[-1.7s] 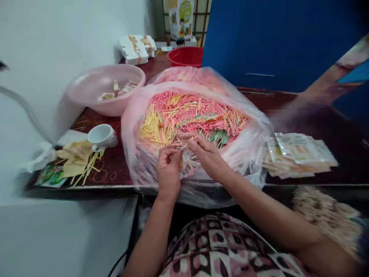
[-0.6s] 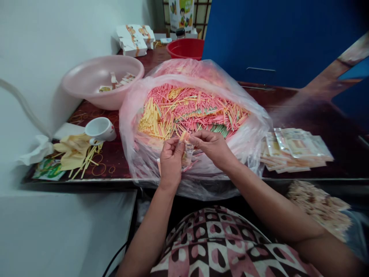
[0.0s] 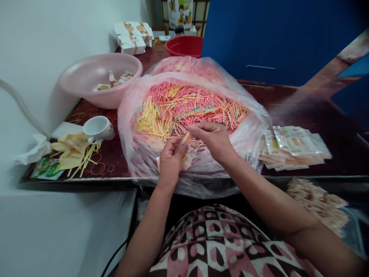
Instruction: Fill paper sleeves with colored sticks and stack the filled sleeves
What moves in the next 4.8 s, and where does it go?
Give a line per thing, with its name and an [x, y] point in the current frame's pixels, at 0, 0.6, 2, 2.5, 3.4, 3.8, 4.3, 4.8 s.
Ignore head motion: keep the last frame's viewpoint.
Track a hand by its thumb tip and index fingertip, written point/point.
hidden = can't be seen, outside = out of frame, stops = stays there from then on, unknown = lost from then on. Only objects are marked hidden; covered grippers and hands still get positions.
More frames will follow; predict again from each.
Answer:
printed clear sleeve: [187, 155] [186, 150] [324, 127] [311, 133] [295, 140] stops
printed clear sleeve: hidden hidden hidden [180, 160] [179, 158] [175, 159] stops
bunch of yellow sticks: [187, 138] [185, 153] [313, 131] hidden hidden hidden hidden hidden
left hand: [189, 144]/[183, 139] [185, 140]/[177, 138] [221, 151]/[210, 143] [172, 158]/[173, 157] [172, 153]/[171, 153] [166, 154]/[168, 155] [162, 150]/[165, 151] [169, 151]/[169, 148]
right hand: [187, 128]/[188, 133] [193, 131]/[191, 133] [320, 120]/[312, 125] [289, 128]/[292, 115] [182, 150]/[188, 155] [178, 156]/[176, 153] [176, 148]/[173, 143] [170, 148]/[182, 155]

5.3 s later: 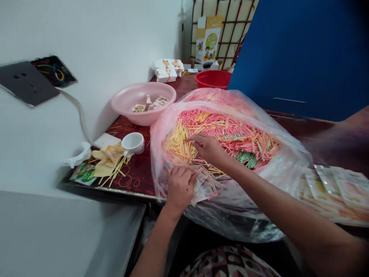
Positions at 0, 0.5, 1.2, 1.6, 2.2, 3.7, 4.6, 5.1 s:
printed clear sleeve: [200, 183] [200, 184] [200, 183] [196, 179] [203, 183] [225, 173] [308, 182] [358, 187]
printed clear sleeve: hidden hidden hidden hidden hidden hidden [211, 185] [221, 189]
bunch of yellow sticks: hidden hidden [181, 128] [205, 152] [232, 154] [226, 181] hidden hidden
left hand: [195, 174]/[196, 177] [193, 174]/[195, 176] [193, 174]/[195, 176] [190, 171]/[191, 172] [200, 173]/[197, 174] [224, 176]/[213, 166] [204, 176]/[202, 176] [223, 185]/[223, 178]
right hand: [193, 142]/[185, 142] [177, 136]/[174, 136] [180, 128]/[176, 128] [200, 151]/[201, 156] [236, 143]/[229, 146] [226, 170]/[223, 175] outside [229, 181]/[226, 185]

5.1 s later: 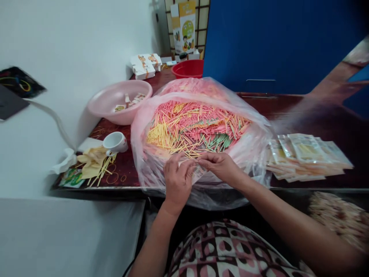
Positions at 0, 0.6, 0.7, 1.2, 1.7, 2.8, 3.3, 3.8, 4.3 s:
printed clear sleeve: [196, 171] [185, 177] [183, 176] [195, 174] [191, 162] [180, 167] [182, 168] stops
bunch of yellow sticks: hidden hidden hidden hidden hidden hidden hidden [166, 137] [191, 136]
left hand: [193, 166]/[192, 160] [181, 167]/[183, 161] [177, 165]/[180, 164] [176, 164]/[177, 165] [182, 165]/[179, 160] [173, 166]/[176, 167] [174, 165]/[177, 167] [174, 166]/[176, 167] [179, 168]/[181, 169]
right hand: [196, 162]/[196, 166] [182, 163]/[194, 171] [177, 160]/[192, 169] [178, 152]/[179, 155] [191, 156]/[197, 155] [172, 143]/[165, 143] [164, 145]/[163, 144] [166, 138]/[164, 140] [191, 139]/[192, 144]

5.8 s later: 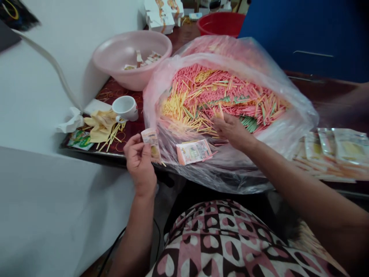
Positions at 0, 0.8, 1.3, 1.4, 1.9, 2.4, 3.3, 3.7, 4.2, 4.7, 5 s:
printed clear sleeve: [152, 145] [173, 112] [142, 139] [152, 140] [204, 143] [215, 142] [218, 142] [216, 145] [214, 142] [222, 135] [227, 138]
bunch of yellow sticks: [220, 113] [226, 117] [219, 124] [204, 145] [226, 122] [252, 122] [236, 129] [234, 124] [220, 134] [227, 140] [237, 146]
left hand: [148, 144]/[147, 147] [173, 102]/[168, 111] [142, 139]/[137, 142] [148, 140]/[143, 143] [202, 140]/[198, 141] [213, 142]/[212, 141] [223, 138]/[215, 138] [223, 138]/[214, 140] [216, 133]/[209, 134] [221, 133]/[210, 137] [241, 142]/[227, 135]
right hand: [209, 118]/[219, 125] [213, 114]/[212, 130] [206, 125]/[202, 131] [201, 143]/[193, 141] [212, 117]/[212, 129] [273, 94]/[223, 104] [236, 108]/[209, 121] [218, 117]/[206, 118] [226, 121]/[217, 112] [244, 122]/[239, 131] [251, 132]/[239, 131]

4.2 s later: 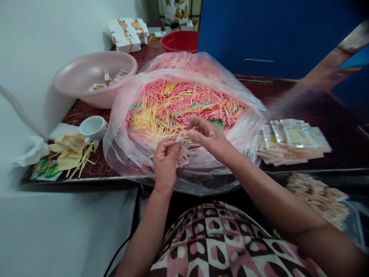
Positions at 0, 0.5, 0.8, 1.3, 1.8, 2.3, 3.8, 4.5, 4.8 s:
printed clear sleeve: [184, 151] [188, 143] [192, 146] [269, 135] [285, 134] [299, 133] stops
bunch of yellow sticks: [186, 143] [191, 148] [198, 153] [272, 139] hidden hidden hidden hidden hidden
left hand: [181, 143]/[176, 144] [183, 144]/[178, 148] [201, 149]/[192, 143] [192, 144]/[187, 137] [175, 158]/[174, 158] [171, 153]/[173, 158] [168, 153]/[171, 155] stops
right hand: [184, 133]/[180, 124] [199, 132]/[200, 138] [203, 140]/[198, 140] [279, 127]/[270, 133] [310, 123]/[313, 109] [193, 146]/[193, 151] [158, 128]/[152, 129] [154, 129]/[153, 130] [154, 122]/[152, 125]

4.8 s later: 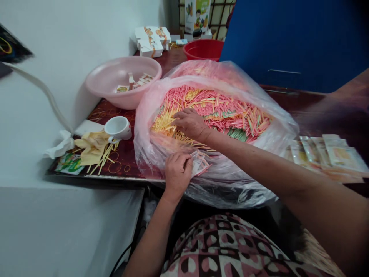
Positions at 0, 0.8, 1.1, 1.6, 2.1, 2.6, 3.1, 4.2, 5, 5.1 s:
printed clear sleeve: [198, 162] [210, 166] [207, 163] [212, 166] [206, 165] [205, 164] [219, 151] [206, 155] [204, 155] [208, 153]
bunch of yellow sticks: [175, 123] [210, 142] [219, 127] [209, 141] [204, 128] [206, 120] hidden [238, 137] [242, 134] [249, 139]
left hand: [190, 158]/[192, 160] [208, 159]/[208, 163] [204, 156]/[203, 160] [210, 157]/[209, 163] [202, 163]/[203, 165] [202, 163]/[202, 166] [220, 142]/[213, 148] [202, 145]/[199, 145] [202, 146]/[198, 146] [207, 146]/[200, 146]
right hand: [176, 125]/[173, 128] [208, 150]/[215, 153] [211, 136]/[212, 143] [205, 148]/[203, 152] [202, 132]/[203, 134] [202, 124]/[203, 131] [197, 151]/[202, 152] [223, 133]/[219, 139] [225, 129]/[218, 139] [251, 108]/[226, 123]

